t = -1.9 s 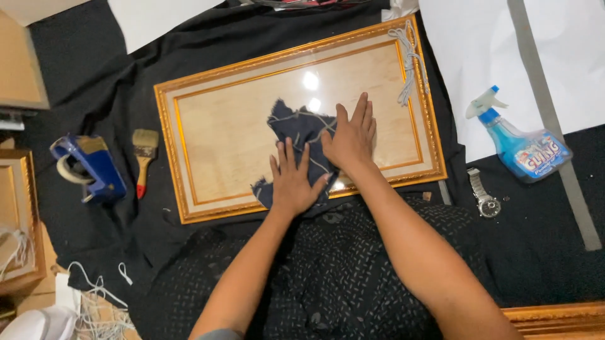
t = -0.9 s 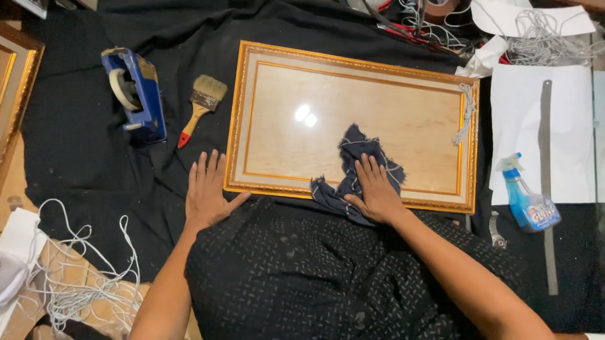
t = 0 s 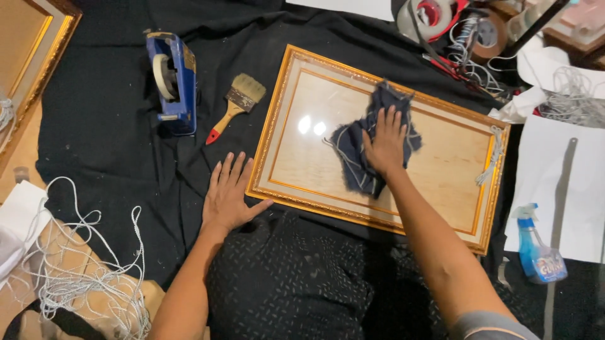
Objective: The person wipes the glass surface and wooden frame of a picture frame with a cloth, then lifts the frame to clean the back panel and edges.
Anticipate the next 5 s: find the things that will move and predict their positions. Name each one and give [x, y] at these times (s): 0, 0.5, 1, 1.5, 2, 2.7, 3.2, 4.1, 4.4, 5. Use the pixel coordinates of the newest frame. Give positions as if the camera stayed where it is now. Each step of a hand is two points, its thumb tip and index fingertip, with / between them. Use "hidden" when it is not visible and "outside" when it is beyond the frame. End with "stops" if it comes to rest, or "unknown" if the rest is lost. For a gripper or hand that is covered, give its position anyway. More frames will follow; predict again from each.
dark blue checked cloth: [375, 139] [359, 209] [361, 150] [356, 138] [341, 202] [342, 114] [325, 155] [286, 156] [302, 90] [286, 177]
left hand: [273, 201]/[251, 158] [274, 201]/[252, 159] [275, 199]/[253, 156] [273, 197]/[253, 158] [269, 193]/[254, 160] [265, 191]/[252, 158] [266, 189]/[254, 161] [250, 180]/[244, 152] [252, 179]/[244, 151] [255, 181]/[244, 154]
right hand: [363, 132]/[383, 109] [340, 225]/[352, 198] [348, 124]/[370, 100] [343, 133]/[360, 107] [321, 227]/[329, 196] [339, 78]/[353, 54] [308, 182]/[316, 157] [275, 153]/[259, 131] [285, 71]/[287, 49] [290, 221]/[279, 202]

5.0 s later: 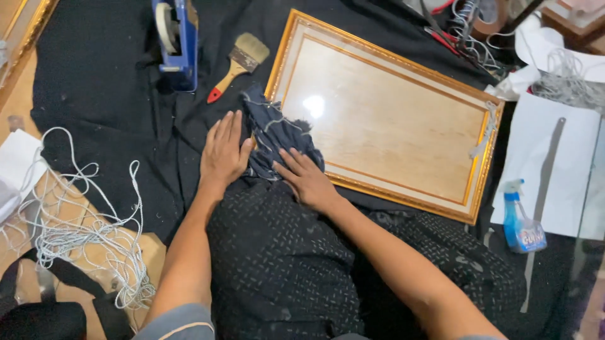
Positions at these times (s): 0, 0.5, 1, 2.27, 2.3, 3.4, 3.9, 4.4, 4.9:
dark blue checked cloth: [281, 140] [372, 162] [283, 114] [299, 116] [303, 109] [325, 132] [343, 68] [353, 151] [370, 162]
left hand: [250, 140]/[240, 112] [252, 140]/[251, 120] [246, 139]/[246, 120] [256, 149]/[247, 115] [257, 147]/[247, 115] [260, 144]/[246, 116] [261, 142]/[247, 115] [275, 135]/[258, 116] [390, 203]/[382, 174]
right hand: [284, 183]/[274, 164] [367, 187]/[369, 171] [262, 116]/[262, 93] [291, 126]/[306, 99] [295, 114]/[310, 88] [317, 141]/[334, 120] [345, 86]/[353, 65] [357, 190]/[357, 171] [409, 197]/[411, 187]

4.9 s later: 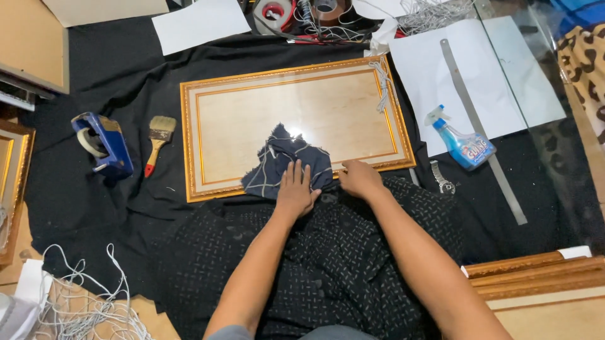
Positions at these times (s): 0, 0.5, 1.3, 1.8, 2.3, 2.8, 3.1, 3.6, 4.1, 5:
dark blue checked cloth: [288, 163] [277, 139] [290, 120] [297, 157] [295, 95] [313, 132] [317, 156] [319, 102] [331, 112] [349, 95]
left hand: [321, 188]/[308, 168] [306, 143]/[291, 123] [318, 140]/[303, 114] [323, 189]/[321, 166] [320, 95]/[304, 75] [336, 170]/[334, 141] [347, 195]/[351, 177] [341, 107]/[334, 90] [349, 132]/[348, 114] [371, 105]/[365, 82]
right hand: [339, 175]/[343, 167] [319, 159]/[332, 140] [329, 146]/[331, 143] [336, 144]/[340, 140] [336, 138]/[340, 132] [337, 131]/[340, 130] [339, 136]/[344, 131] [342, 130]/[351, 124] [348, 119]/[366, 108] [357, 115]/[373, 100]

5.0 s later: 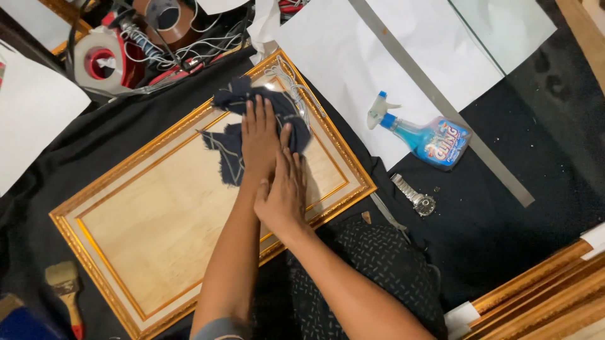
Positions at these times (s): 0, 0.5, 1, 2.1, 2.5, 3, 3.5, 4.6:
dark blue checked cloth: [257, 127] [273, 106] [334, 157] [262, 207] [344, 179] [254, 231] [143, 283] [270, 195]
left hand: [291, 125]/[270, 101] [316, 105]/[301, 79] [371, 198]/[367, 167] [312, 227]/[306, 201] [377, 187]/[373, 159] [263, 263]/[249, 231] [149, 327]/[131, 289] [280, 189]/[245, 169]
right hand: [266, 183]/[279, 149] [270, 162]/[280, 139] [271, 165]/[278, 142] [271, 161]/[276, 147] [267, 161]/[270, 149] [274, 161]/[274, 151] [276, 165]/[276, 156] [278, 157]/[277, 150]

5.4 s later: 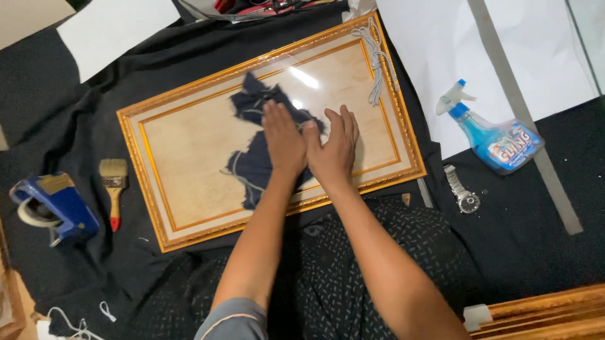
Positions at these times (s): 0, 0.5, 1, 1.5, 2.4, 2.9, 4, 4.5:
dark blue checked cloth: [271, 137] [331, 87] [205, 120] [165, 178] [374, 142] [364, 61] [351, 101] [346, 87]
left hand: [306, 125]/[280, 106] [352, 75]/[336, 44] [191, 111]/[169, 91] [176, 209]/[158, 184] [357, 124]/[367, 112] [391, 51]/[372, 28] [352, 104]/[351, 73] [348, 110]/[340, 80]
right hand: [310, 125]/[326, 113] [335, 113]/[338, 106] [331, 121]/[332, 120] [328, 123]/[331, 124] [349, 110]/[347, 109] [362, 100]/[356, 97] [342, 107]/[342, 106] [332, 110]/[328, 111]

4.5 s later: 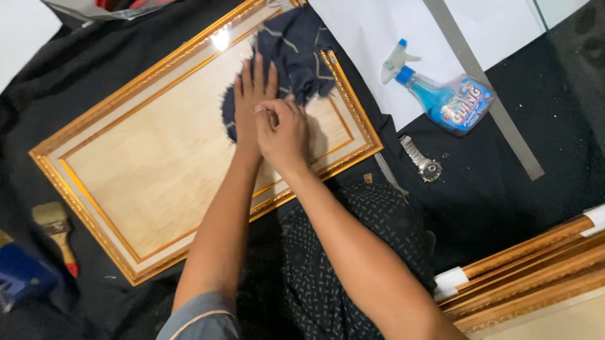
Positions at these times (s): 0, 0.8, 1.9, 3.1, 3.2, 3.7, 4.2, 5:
dark blue checked cloth: [281, 71] [232, 137] [148, 227] [254, 140] [262, 145] [264, 196] [362, 141] [396, 133]
gold wooden picture frame with glass: [208, 128] [208, 128] [208, 128] [208, 128] [208, 128] [208, 128] [208, 128] [213, 171]
left hand: [288, 96]/[272, 64] [235, 140]/[217, 110] [156, 227]/[130, 247] [303, 169]/[276, 136] [312, 186]/[289, 149] [133, 240]/[121, 223] [99, 250]/[82, 243] [56, 248]/[84, 251]
right hand: [261, 110]/[258, 109] [243, 145]/[259, 133] [266, 146]/[283, 130] [244, 158]/[253, 143] [257, 158]/[265, 142] [266, 190]/[270, 185] [357, 108]/[374, 99] [318, 102]/[347, 90]

